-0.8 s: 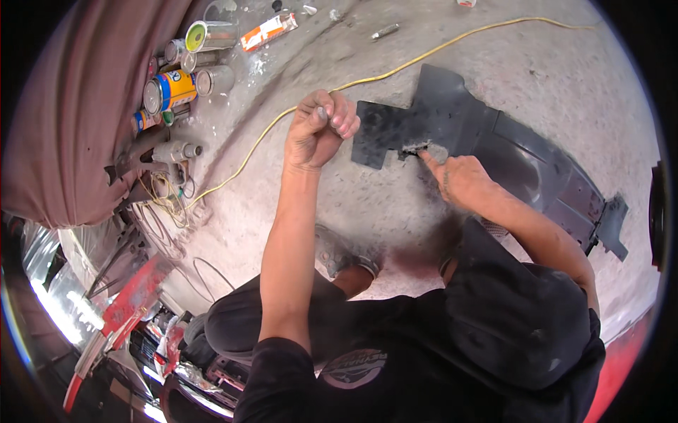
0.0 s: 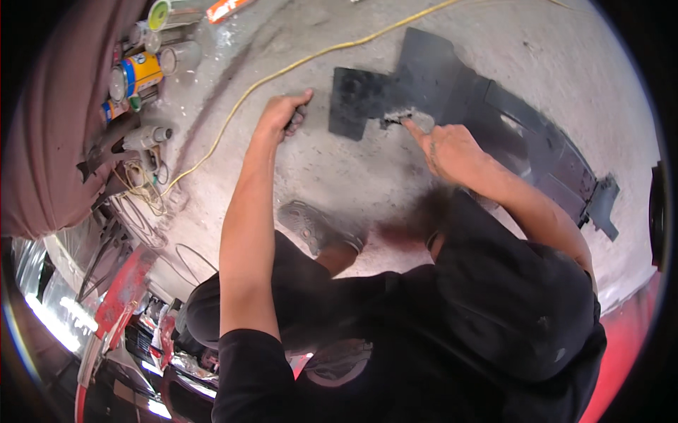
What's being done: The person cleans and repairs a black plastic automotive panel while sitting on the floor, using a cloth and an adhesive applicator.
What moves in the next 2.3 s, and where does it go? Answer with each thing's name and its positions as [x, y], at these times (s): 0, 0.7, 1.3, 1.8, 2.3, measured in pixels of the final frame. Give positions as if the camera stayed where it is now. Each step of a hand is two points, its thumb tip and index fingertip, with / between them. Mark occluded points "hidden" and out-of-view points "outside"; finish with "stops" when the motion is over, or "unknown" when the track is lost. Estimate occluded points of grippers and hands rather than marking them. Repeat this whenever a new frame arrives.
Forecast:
left hand: [315, 94]/[303, 113] [349, 88]/[336, 60] [350, 88]/[339, 61] [351, 88]/[342, 60] [364, 100]/[354, 65]

